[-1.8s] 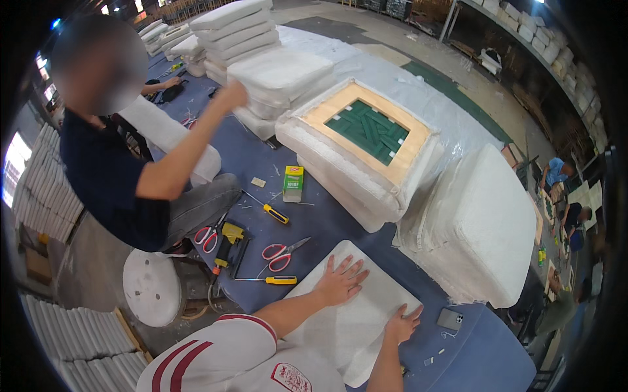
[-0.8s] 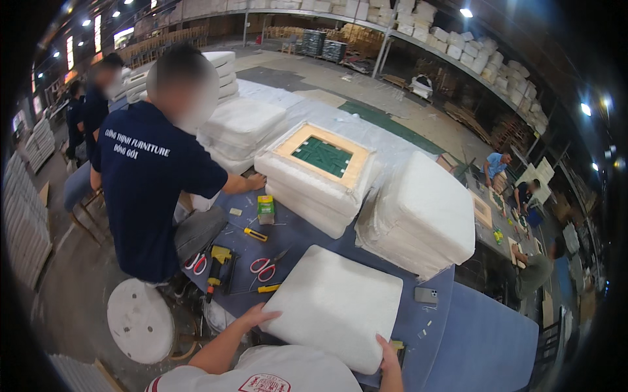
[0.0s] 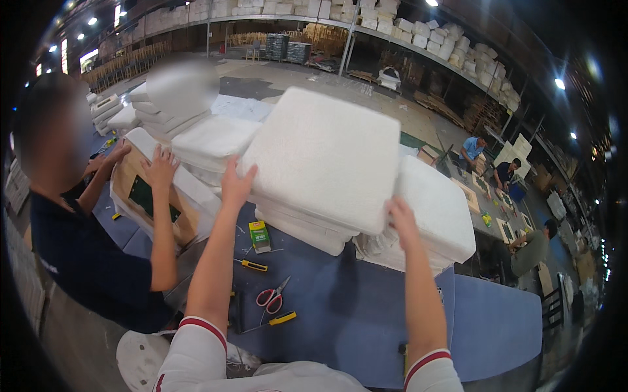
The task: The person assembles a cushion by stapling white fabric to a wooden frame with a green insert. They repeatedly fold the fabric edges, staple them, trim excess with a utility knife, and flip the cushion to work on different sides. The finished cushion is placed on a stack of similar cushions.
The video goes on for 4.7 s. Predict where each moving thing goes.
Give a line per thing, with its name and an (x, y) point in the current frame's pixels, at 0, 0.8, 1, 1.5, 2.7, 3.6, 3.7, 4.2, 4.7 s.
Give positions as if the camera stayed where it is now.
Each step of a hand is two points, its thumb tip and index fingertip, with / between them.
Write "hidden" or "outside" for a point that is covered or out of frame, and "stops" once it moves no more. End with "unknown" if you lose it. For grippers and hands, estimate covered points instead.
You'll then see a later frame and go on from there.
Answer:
wood-framed cushion with loose white cover: (434, 206) (434, 206) (434, 206) (434, 206) (429, 247) (348, 284) (332, 291) (340, 326) (334, 344)
left hand: (255, 168)/(237, 156) (301, 182)/(283, 186) (340, 287)/(339, 281) (301, 358)/(309, 348) (278, 379)/(271, 379) (328, 310)/(312, 286) (325, 291)/(302, 253) (294, 378)/(266, 330) (251, 383)/(221, 359)
right hand: (387, 202)/(391, 199) (347, 351)/(376, 340) (347, 351)/(376, 341) (367, 336)/(382, 327) (427, 297)/(415, 292) (355, 364)/(373, 338) (343, 373)/(351, 347) (389, 339)/(397, 323) (398, 325)/(397, 304)

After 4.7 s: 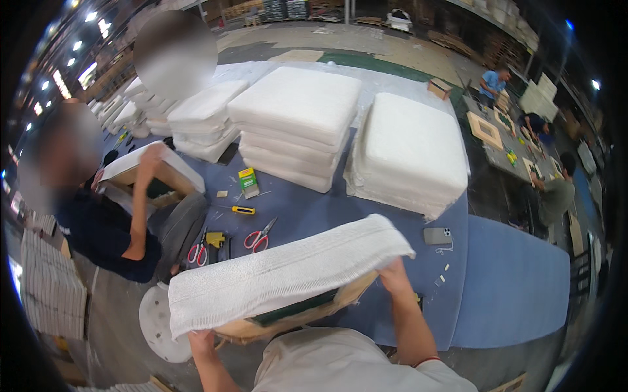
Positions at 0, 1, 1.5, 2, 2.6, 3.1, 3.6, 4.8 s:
wood-framed cushion with loose white cover: (292, 282) (310, 266) (306, 253) (305, 238) (300, 225) (292, 225) (301, 231) (315, 237)
wad of white fiber stuffing: hidden hidden hidden hidden (328, 333) (310, 313) (288, 236) (322, 254)
left hand: (207, 317)/(190, 295) (297, 281)/(289, 264) (267, 233)/(269, 226) (324, 253)/(327, 234) (309, 329)/(322, 329) (300, 306)/(315, 303) (290, 242)/(290, 215) (320, 263)/(325, 241)
right hand: (372, 266)/(377, 242) (400, 277)/(410, 233) (337, 232)/(348, 241) (350, 181)/(358, 207) (295, 149)/(309, 168) (287, 161)/(294, 172) (296, 197)/(298, 177) (360, 211)/(361, 198)

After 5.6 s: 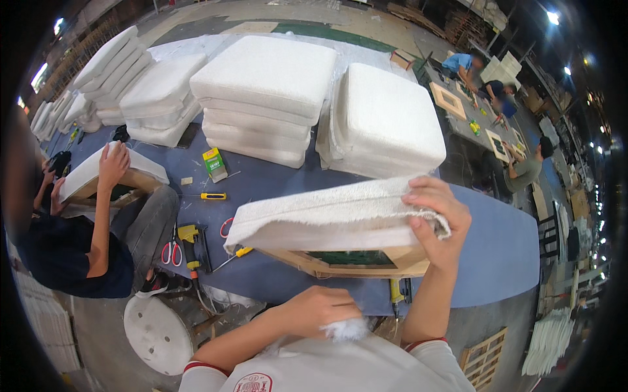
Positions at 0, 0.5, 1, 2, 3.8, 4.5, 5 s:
wood-framed cushion with loose white cover: (334, 227) (332, 225) (324, 229) (330, 237) (316, 237) (305, 238) (307, 231)
wad of white fiber stuffing: (345, 329) (337, 290) (352, 286) (236, 242) (229, 283) (282, 254) (299, 267)
left hand: (336, 328)/(352, 317) (335, 291)/(350, 269) (344, 289)/(353, 267) (243, 241)/(236, 231) (228, 290)/(231, 281) (279, 244)/(284, 217) (302, 268)/(304, 247)
right hand: (406, 218)/(408, 199) (400, 213)/(400, 193) (394, 217)/(390, 199) (397, 213)/(412, 174) (373, 210)/(387, 163) (340, 211)/(354, 165) (344, 205)/(360, 161)

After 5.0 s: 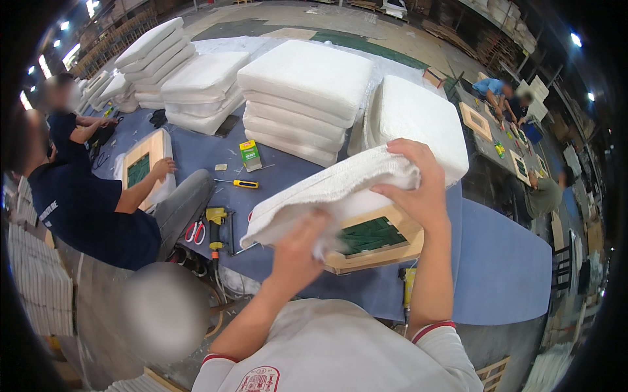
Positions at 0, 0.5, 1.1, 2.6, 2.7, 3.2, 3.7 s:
wood-framed cushion with loose white cover: (339, 208) (335, 209) (334, 211) (355, 218) (353, 216) (344, 211) (324, 207)
wad of white fiber stuffing: (326, 245) (368, 313) (334, 280) (340, 319) (339, 310) (331, 279) (319, 280)
left hand: (328, 248)/(333, 226) (358, 311)/(374, 300) (330, 274)/(340, 262) (338, 315)/(347, 309) (347, 302)/(349, 294) (338, 276)/(345, 266) (321, 263)/(330, 252)
right hand: (374, 188)/(391, 149) (369, 179)/(384, 144) (377, 187)/(394, 148) (419, 197)/(433, 163) (416, 199)/(431, 164) (390, 191)/(405, 153) (360, 179)/(374, 141)

